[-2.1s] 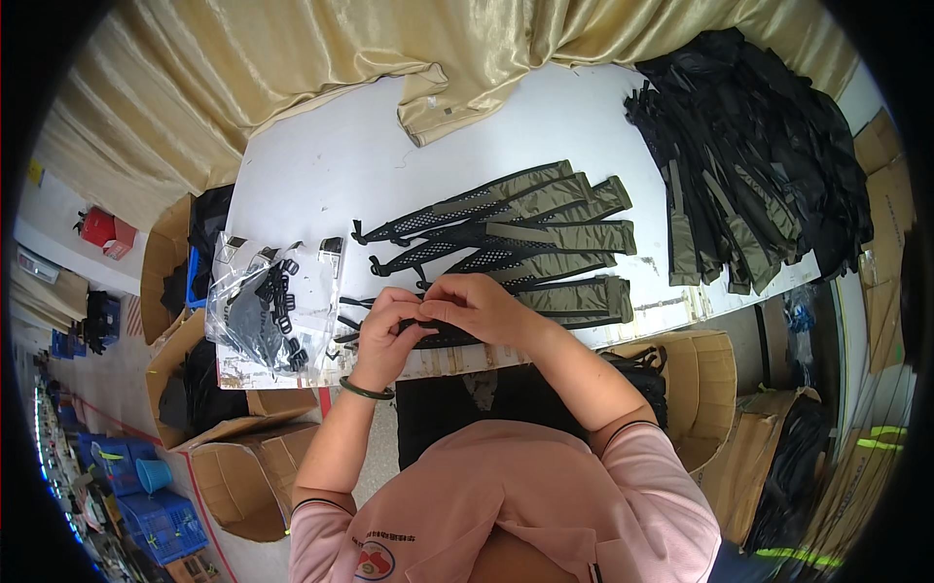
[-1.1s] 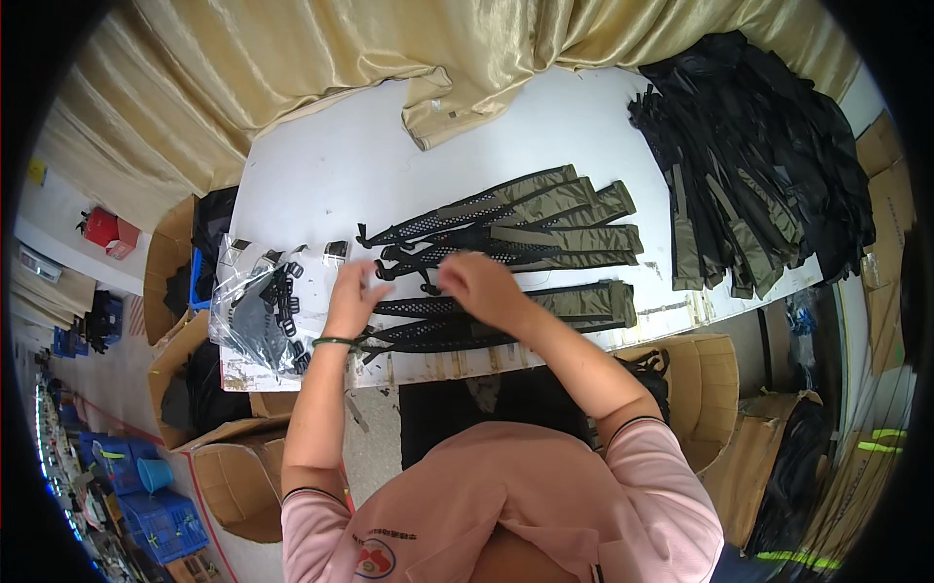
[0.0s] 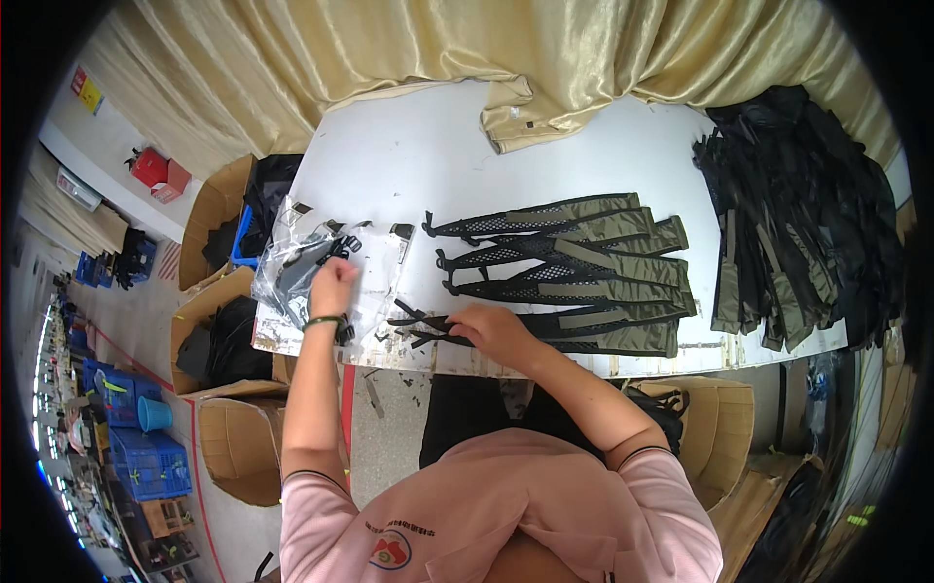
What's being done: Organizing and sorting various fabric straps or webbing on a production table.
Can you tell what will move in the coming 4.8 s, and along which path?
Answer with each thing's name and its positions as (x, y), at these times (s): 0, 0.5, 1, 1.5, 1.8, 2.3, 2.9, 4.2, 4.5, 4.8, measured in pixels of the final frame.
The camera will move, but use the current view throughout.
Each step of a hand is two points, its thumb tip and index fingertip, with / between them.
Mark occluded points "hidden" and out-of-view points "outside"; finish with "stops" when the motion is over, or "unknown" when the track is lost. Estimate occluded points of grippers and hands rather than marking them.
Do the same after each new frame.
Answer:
olive and black mesh shoulder strap: (555, 321) (568, 321) (583, 322) (588, 321) (589, 321) (590, 320) (589, 316) stops
black plastic buckle: hidden (361, 276) (453, 312) (474, 320) (474, 318) (480, 323) (484, 315) (501, 320) (494, 321) (488, 319)
left hand: (354, 275)/(348, 272) (369, 277)/(368, 276) (440, 306)/(447, 312) (462, 309)/(480, 311) (464, 306)/(471, 311) (471, 305)/(476, 315) (477, 299)/(477, 303) (498, 339)/(494, 324) (505, 338)/(495, 314) (498, 324)/(492, 307)
right hand: (459, 331)/(456, 324) (471, 321)/(470, 317) (485, 316)/(480, 311) (489, 334)/(483, 328) (490, 332)/(489, 325) (493, 334)/(487, 323) (501, 326)/(494, 311) (504, 333)/(508, 338) (504, 321)/(507, 324) (508, 306)/(509, 314)

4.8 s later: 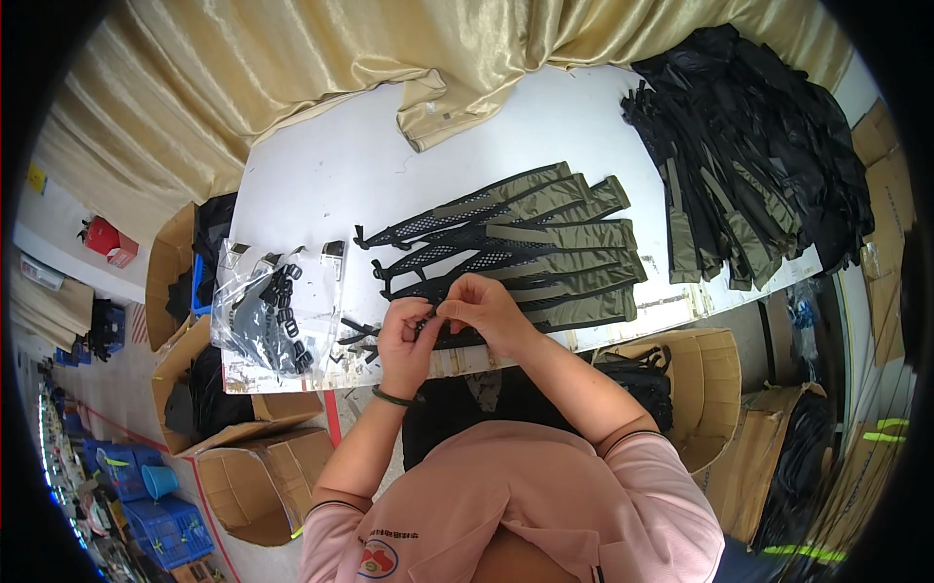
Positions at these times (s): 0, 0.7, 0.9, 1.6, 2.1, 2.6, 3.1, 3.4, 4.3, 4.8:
olive and black mesh shoulder strap: (537, 291) (542, 290) (543, 287) (517, 285) stops
olive and black mesh shoulder strap: hidden hidden hidden (549, 312) (526, 316) (506, 315) (512, 310) (516, 309) (517, 308) (540, 304)
black plastic buckle: hidden hidden hidden hidden hidden hidden hidden hidden (305, 325) (400, 325)
left hand: (439, 324)/(427, 309) (449, 340)/(441, 326) (442, 336)/(435, 324) (391, 323)/(380, 306) (394, 355)/(395, 352) (318, 338)/(315, 333) (311, 363)/(306, 349) (308, 369)/(305, 352) (314, 333)/(306, 329) (397, 334)/(393, 317)
right hand: (443, 305)/(447, 312) (447, 293)/(449, 297) (448, 303)/(456, 308) (465, 331)/(464, 319) (438, 338)/(428, 320) (411, 363)/(401, 350) (416, 344)/(412, 339) (424, 339)/(425, 333) (420, 343)/(419, 339) (432, 328)/(423, 327)

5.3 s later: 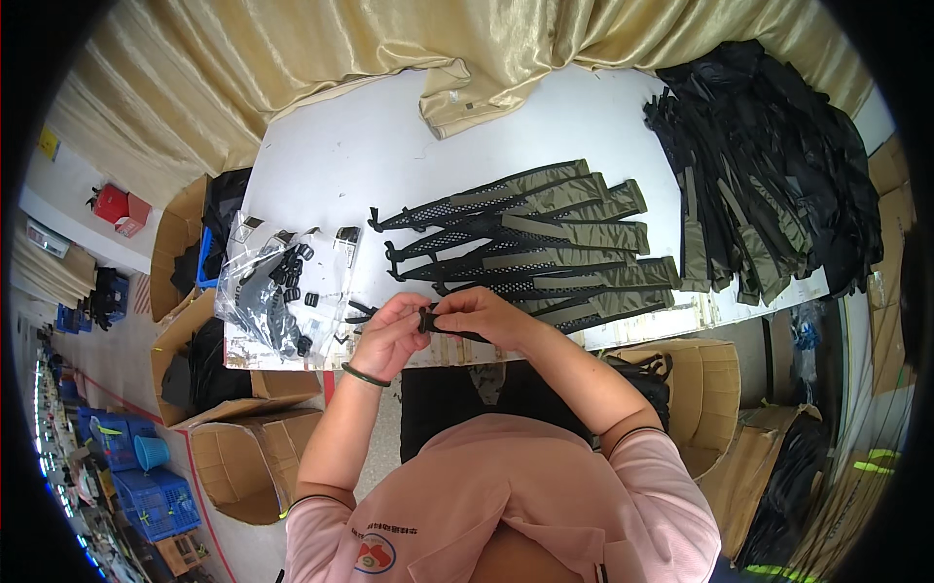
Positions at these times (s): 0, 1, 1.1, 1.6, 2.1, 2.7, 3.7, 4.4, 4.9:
olive and black mesh shoulder strap: (521, 259) (521, 259) (521, 259) (521, 259) (521, 259) (521, 259) (521, 259) (536, 201) (516, 211)
olive and black mesh shoulder strap: (555, 297) (553, 295) (553, 295) (553, 295) (555, 285) (559, 280) stops
olive and black mesh shoulder strap: (562, 318) (562, 318) (562, 318) (562, 318) (562, 318) (562, 318) (531, 315) (511, 316) (502, 318)
black plastic buckle: (426, 318) (432, 316) (432, 317) (434, 315) (443, 308) (445, 316) (448, 296) stops
left hand: (417, 318)/(424, 303) (423, 312)/(434, 299) (424, 312)/(435, 299) (428, 312)/(433, 292) (436, 300)/(432, 304) (457, 327)/(450, 313) (375, 328)/(373, 314) (387, 346)/(391, 341) (344, 316)/(343, 313)
right hand: (440, 323)/(435, 328) (441, 327)/(442, 313) (440, 326)/(442, 311) (446, 324)/(440, 312) (454, 321)/(452, 309) (454, 318)/(466, 301) (469, 332)/(463, 315) (505, 210)/(481, 197) (396, 339)/(386, 326)

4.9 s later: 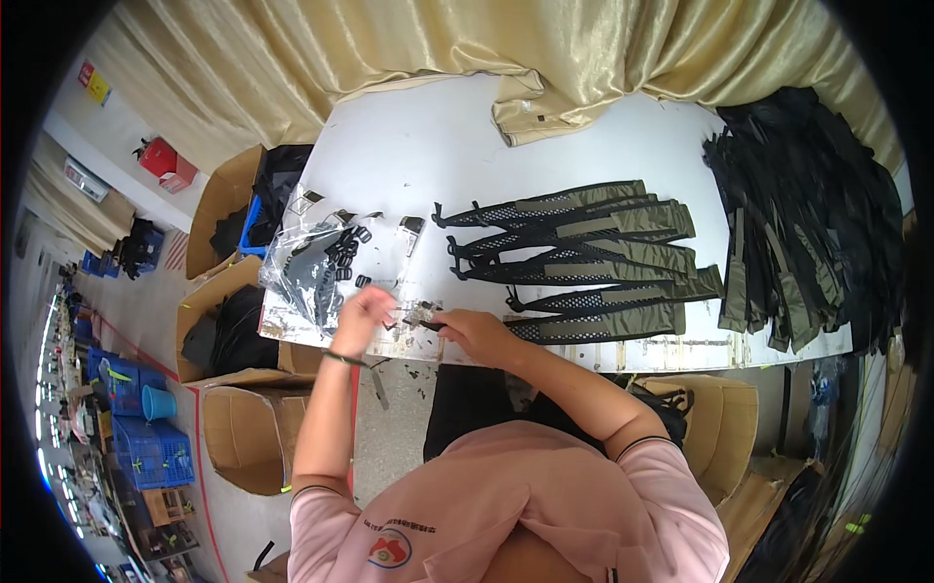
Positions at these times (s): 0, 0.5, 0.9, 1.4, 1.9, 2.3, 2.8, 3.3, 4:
olive and black mesh shoulder strap: (562, 329) (572, 342) (586, 346) (618, 338) (625, 336) (629, 332) (633, 336) stops
black plastic buckle: (362, 281) (408, 300) (453, 318) (473, 316) (504, 324) (509, 328) (523, 337) (535, 351) (532, 347)
left hand: (393, 306)/(392, 303) (374, 281)/(375, 276) (448, 318)/(456, 298) (461, 312)/(465, 311) (485, 312)/(496, 317) (494, 316)/(502, 318) (513, 321)/(524, 323) (529, 334)/(553, 332) (531, 326)/(535, 333)
right hand: (444, 336)/(436, 322) (465, 332)/(458, 327) (474, 331)/(472, 333) (504, 327)/(498, 322) (517, 334)/(507, 333) (522, 342)/(517, 334) (537, 351)/(540, 320) (543, 359)/(541, 342) (546, 354)/(548, 348)

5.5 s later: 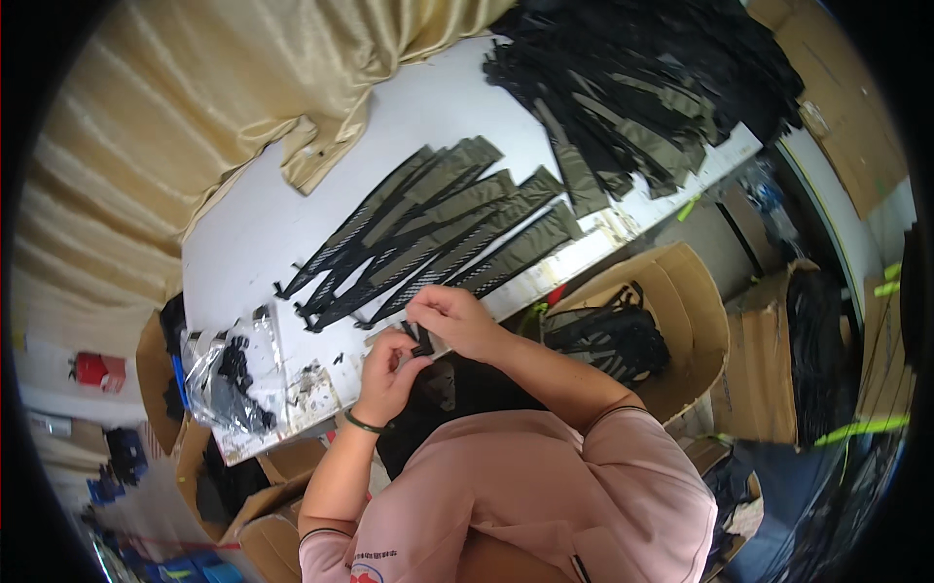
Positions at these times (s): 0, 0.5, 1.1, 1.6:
olive and black mesh shoulder strap: (496, 268) (437, 277) hidden hidden
bunch of olive and black straps: (406, 233) (411, 219) (424, 221) (520, 269)
black plastic buckle: (420, 350) (359, 318) hidden hidden
left hand: (429, 365)/(415, 351) (351, 282)/(319, 244) (370, 280)/(376, 243) (319, 297)/(297, 265)
right hand: (412, 320)/(412, 317) (444, 281)/(390, 225) (401, 275)/(370, 243) (535, 286)/(542, 244)

